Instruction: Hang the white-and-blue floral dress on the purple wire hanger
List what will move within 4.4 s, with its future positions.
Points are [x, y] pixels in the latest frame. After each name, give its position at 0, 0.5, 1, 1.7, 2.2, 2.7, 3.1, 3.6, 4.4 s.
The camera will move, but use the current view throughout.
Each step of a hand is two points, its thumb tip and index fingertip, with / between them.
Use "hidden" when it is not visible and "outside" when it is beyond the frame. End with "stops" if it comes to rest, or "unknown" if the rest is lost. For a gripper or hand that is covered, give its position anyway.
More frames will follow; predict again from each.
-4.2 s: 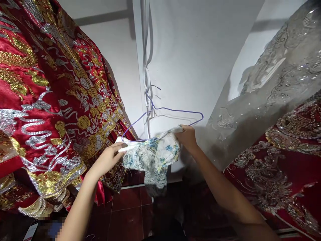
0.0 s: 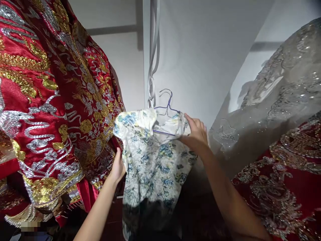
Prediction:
white-and-blue floral dress: [152, 169] [145, 160] [142, 174] [156, 161] [159, 160] [159, 163] [156, 161] [152, 155] [161, 159]
purple wire hanger: [167, 117] [155, 128] stops
right hand: [177, 136]/[184, 115] [165, 159]/[165, 152] [155, 174]/[157, 185] [161, 193]/[161, 204] [169, 182]/[169, 189] [176, 189]/[176, 196] [171, 187]/[171, 192] [163, 162]/[166, 170] [165, 139]/[165, 145]

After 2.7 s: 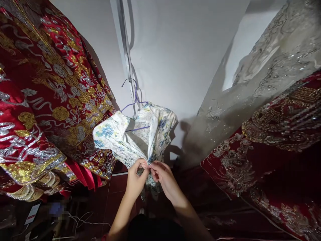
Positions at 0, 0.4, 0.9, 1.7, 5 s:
white-and-blue floral dress: [139, 144] [137, 142] [134, 137] [134, 140] [140, 156]
left hand: [148, 166]/[148, 168] [146, 166]/[147, 166] [141, 160]/[141, 162] [133, 122]/[133, 117] [120, 159]/[121, 158]
right hand: [151, 164]/[152, 170] [146, 163]/[148, 167] [141, 143]/[144, 149] [138, 121]/[139, 127] unknown

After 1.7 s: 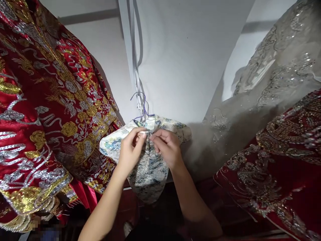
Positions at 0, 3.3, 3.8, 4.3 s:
white-and-blue floral dress: [148, 157] [151, 173] [137, 170] [148, 182]
left hand: [146, 138]/[144, 132] [130, 177]/[130, 176] [132, 175]/[133, 174] unknown

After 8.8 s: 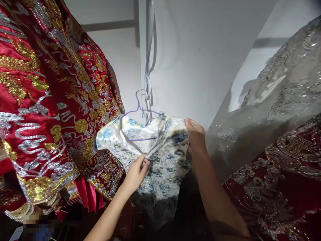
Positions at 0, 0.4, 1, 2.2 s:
white-and-blue floral dress: [153, 164] [158, 164] [150, 158] [152, 149]
purple wire hanger: [140, 120] [150, 129] [148, 125] [148, 125]
left hand: [149, 163]/[151, 163] [154, 177]/[155, 185] [161, 180]/[157, 180] [152, 133]/[145, 133]
right hand: [187, 120]/[185, 122] [197, 137]/[193, 135] [159, 184]/[160, 182] [162, 143]/[160, 135]

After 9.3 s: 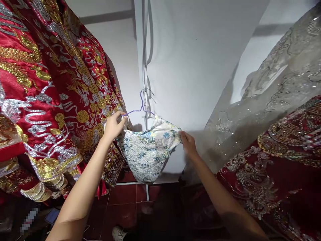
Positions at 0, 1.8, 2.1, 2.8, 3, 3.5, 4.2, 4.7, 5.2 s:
white-and-blue floral dress: [148, 149] [148, 157] [143, 156] [136, 154] [143, 152] [153, 145] [146, 147] [145, 143] [148, 146]
purple wire hanger: [143, 119] [155, 110] [152, 120] stops
left hand: [127, 118]/[126, 116] [122, 162]/[126, 156] [124, 167]/[123, 164] unknown
right hand: [182, 131]/[182, 139] [167, 127]/[169, 103] [160, 142]/[162, 121] [151, 159]/[153, 164] [155, 165]/[156, 170] [163, 169]/[163, 175] [158, 172]/[160, 174] [154, 167]/[152, 166] [158, 172]/[158, 175]

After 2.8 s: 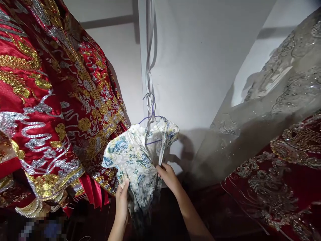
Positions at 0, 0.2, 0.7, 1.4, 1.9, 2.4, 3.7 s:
white-and-blue floral dress: [140, 162] [148, 159] [159, 152] [152, 155] [151, 151] [155, 154] [149, 150]
right hand: [156, 167]/[159, 173] [161, 174]/[162, 179] [172, 179]/[172, 186] [167, 183]/[169, 185] [162, 178]/[160, 176] [168, 184]/[167, 186] [163, 166]/[162, 166]

